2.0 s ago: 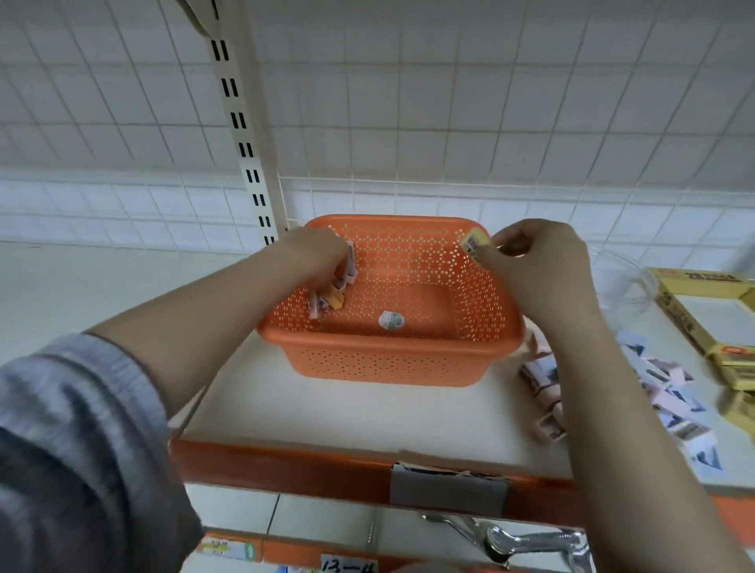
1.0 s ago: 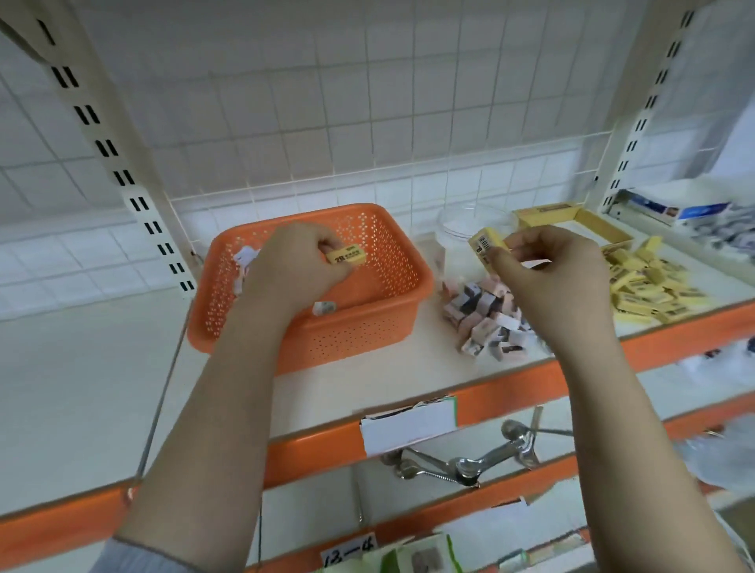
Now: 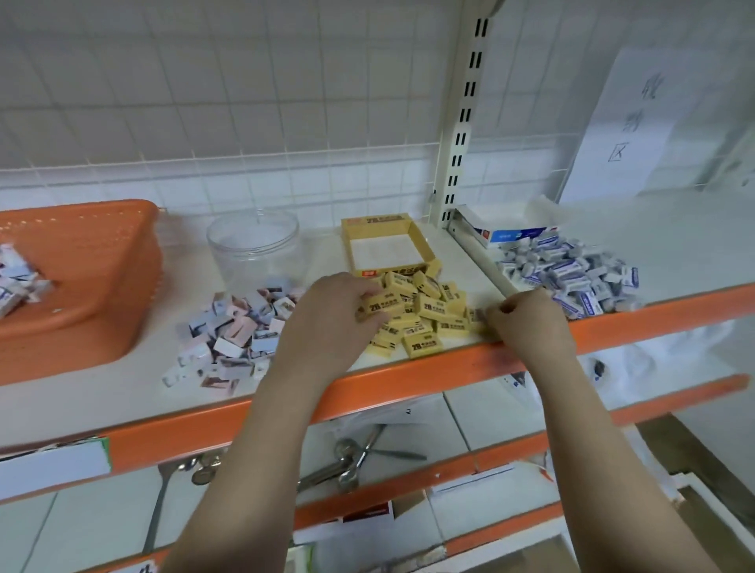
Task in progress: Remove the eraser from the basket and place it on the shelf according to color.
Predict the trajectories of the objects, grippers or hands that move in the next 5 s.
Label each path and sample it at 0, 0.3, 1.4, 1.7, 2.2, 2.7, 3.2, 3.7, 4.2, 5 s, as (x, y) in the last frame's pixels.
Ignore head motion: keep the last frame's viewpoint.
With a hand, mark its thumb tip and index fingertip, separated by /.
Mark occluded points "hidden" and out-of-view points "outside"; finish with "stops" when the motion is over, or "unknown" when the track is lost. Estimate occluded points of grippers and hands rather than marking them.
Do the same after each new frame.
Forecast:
yellow eraser: (382, 304) (419, 325) hidden hidden hidden hidden hidden hidden hidden hidden
white and grey eraser: (40, 288) (40, 288) (40, 288) (40, 288) (46, 278) outside outside (240, 259) (313, 309) hidden
white eraser with dark blue label: (5, 304) (5, 304) (5, 304) (5, 304) (5, 304) (5, 304) (31, 268) (136, 267) (161, 317) (480, 267)
left hand: (392, 306)/(383, 279) (430, 330)/(425, 301) outside outside outside (13, 296)/outside (19, 273)/(25, 270) (135, 271)/(147, 260) (177, 316)/(175, 294) (499, 273)/(499, 265)
right hand: (492, 310)/(492, 326) (506, 285)/(496, 295) outside outside (38, 288)/(55, 275) outside outside (225, 265)/(244, 240) (301, 320)/(316, 296) (623, 318)/(607, 336)

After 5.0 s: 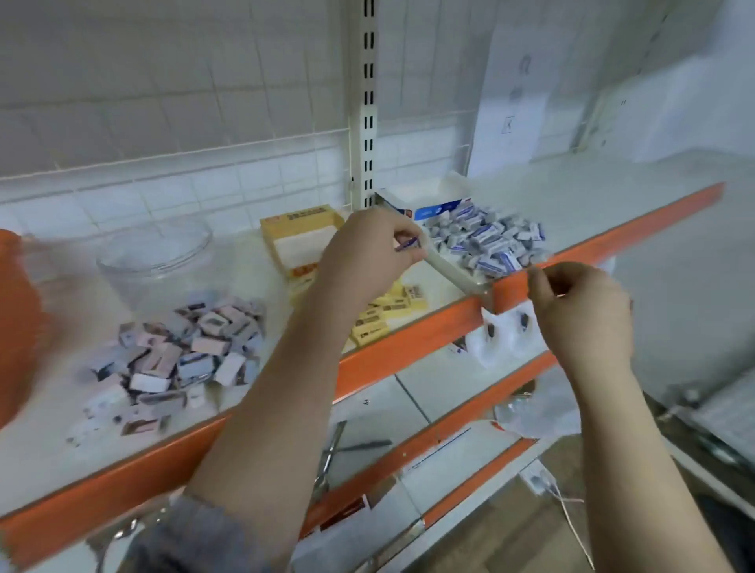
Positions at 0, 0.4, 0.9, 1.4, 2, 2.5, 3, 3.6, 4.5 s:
white eraser with dark blue label: (408, 243) (527, 247) hidden hidden hidden hidden hidden hidden hidden
left hand: (426, 246)/(425, 238) (535, 256)/(521, 238) (421, 205)/(428, 202) outside outside outside outside outside outside
right hand: (537, 267)/(527, 287) (625, 242)/(613, 260) (535, 229)/(528, 247) (117, 289)/(121, 303) outside outside outside outside outside

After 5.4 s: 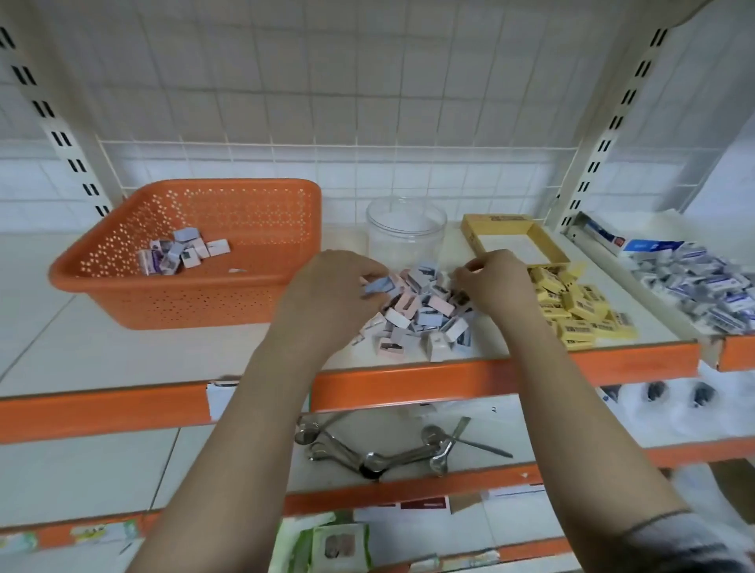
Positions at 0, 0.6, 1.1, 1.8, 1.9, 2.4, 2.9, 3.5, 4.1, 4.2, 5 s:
white eraser: (218, 247) (218, 247) (218, 247) (228, 241) (225, 228) (238, 204) (254, 219) (266, 222) (441, 229) (437, 239) (426, 273)
white eraser: (199, 248) (199, 248) (199, 248) (199, 248) (199, 248) (199, 248) (199, 244) (209, 228) (309, 228) (336, 245) (366, 288)
left hand: (389, 283)/(390, 264) (352, 240)/(360, 226) (120, 211)/(139, 208) (93, 224)/(116, 229) (115, 220)/(126, 237) (191, 242)/(210, 236) (207, 234)/(213, 234) (204, 234)/(216, 218) (306, 247)/(316, 212) (337, 262)/(340, 225) (352, 278)/(355, 257)
right hand: (460, 270)/(463, 282) (459, 262)/(451, 264) (229, 207)/(229, 215) (235, 238)/(243, 231) (224, 229)/(239, 224) (242, 213)/(235, 213) (258, 225)/(251, 222) (268, 227)/(262, 227) (432, 233)/(448, 235) (426, 248)/(441, 251) (445, 283)/(444, 280)

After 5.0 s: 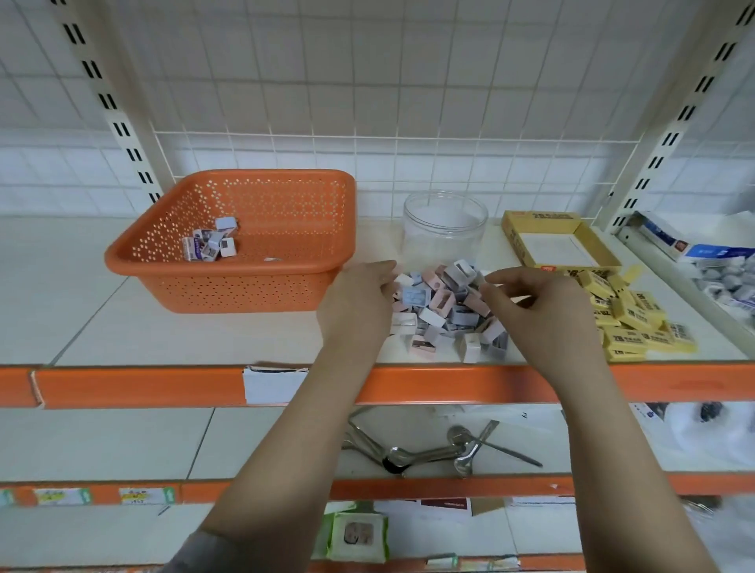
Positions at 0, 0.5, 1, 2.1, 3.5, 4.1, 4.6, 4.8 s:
white eraser with dark mark: (228, 246) (228, 246) (228, 246) (294, 208) (506, 279) (481, 289) hidden hidden
light blue eraser: (225, 222) (225, 222) (225, 222) hidden (374, 253) (370, 311) (371, 319) (371, 319)
left hand: (388, 272)/(391, 251) (217, 191)/(234, 186) (141, 185)/(156, 180) (229, 216)/(220, 202) (372, 258)/(380, 245) (374, 300)/(369, 313) (268, 237)/(282, 239) (195, 211)/(209, 211)
right hand: (484, 283)/(484, 280) (333, 208)/(327, 205) (231, 240)/(232, 233) (287, 208)/(295, 208) (490, 287)/(494, 260) (475, 297)/(473, 279) (390, 244)/(386, 235) (301, 204)/(297, 198)

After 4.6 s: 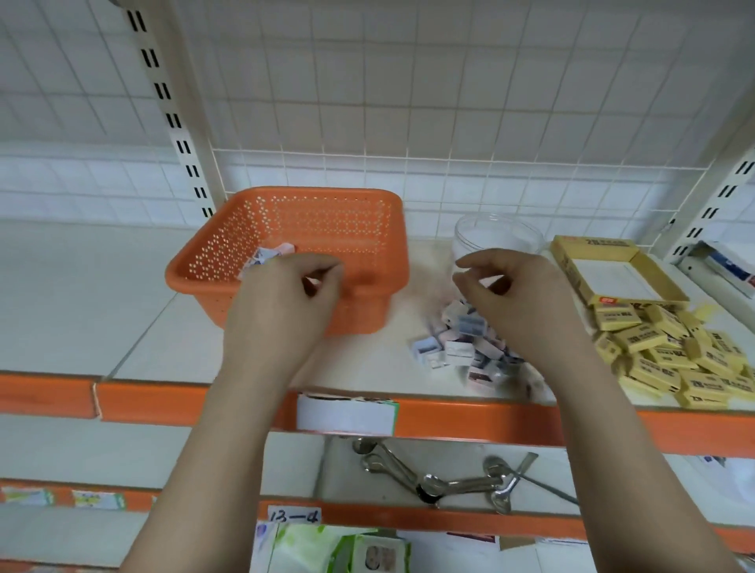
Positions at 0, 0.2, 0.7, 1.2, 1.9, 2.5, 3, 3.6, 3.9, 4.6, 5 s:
pink eraser: (284, 249) (284, 249) (284, 249) (307, 233) (354, 231) (533, 282) (633, 335) (539, 336) hidden hidden hidden
light blue eraser: hidden hidden hidden (253, 252) (277, 257) (384, 236) (467, 371) (449, 377) stops
pale pink eraser: hidden hidden hidden hidden hidden hidden (289, 266) (289, 266) (276, 261) (256, 253) (280, 202)
left hand: (335, 263)/(347, 265) (260, 233)/(273, 232) (206, 218)/(221, 215) (239, 207)/(250, 211) (278, 255)/(270, 247) (386, 233)/(386, 220) (470, 378)/(471, 355) (412, 310)/(418, 304) (303, 253)/(314, 255) (182, 225)/(197, 230) (230, 227)/(241, 226)
right hand: (456, 273)/(452, 264) (363, 228)/(359, 222) (298, 251)/(283, 238) (303, 235)/(305, 219) (361, 229)/(370, 232) (527, 281)/(536, 273) (609, 329)/(614, 319) (532, 335)/(517, 308) (474, 288)/(468, 269) (285, 256)/(278, 252) (296, 207)/(307, 206)

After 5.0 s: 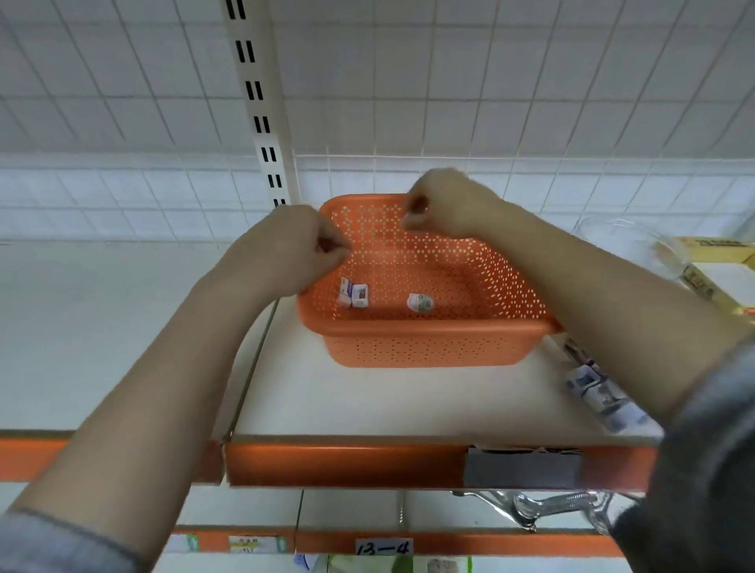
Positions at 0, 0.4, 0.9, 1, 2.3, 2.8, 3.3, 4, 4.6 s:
pale pink eraser: (413, 217) (549, 272) (655, 300) (728, 313) hidden hidden hidden hidden hidden
white eraser with dark mark: (360, 295) (360, 295) (436, 238) (485, 231) hidden hidden hidden hidden hidden
white eraser with dark blue label: (344, 292) (344, 292) (344, 292) (344, 292) (344, 292) (344, 292) (382, 268) outside outside
left hand: (347, 248)/(353, 244) (366, 302)/(362, 280) (444, 250)/(438, 233) (495, 241)/(484, 224) (574, 354)/(584, 346) (321, 285)/(347, 291) (320, 265)/(337, 263) (677, 307)/(673, 299) outside
right hand: (401, 218)/(408, 217) (545, 250)/(535, 256) (632, 272)/(628, 268) (682, 277)/(676, 273) (686, 289)/(673, 265) (373, 257)/(363, 255) (369, 270)/(373, 266) outside outside

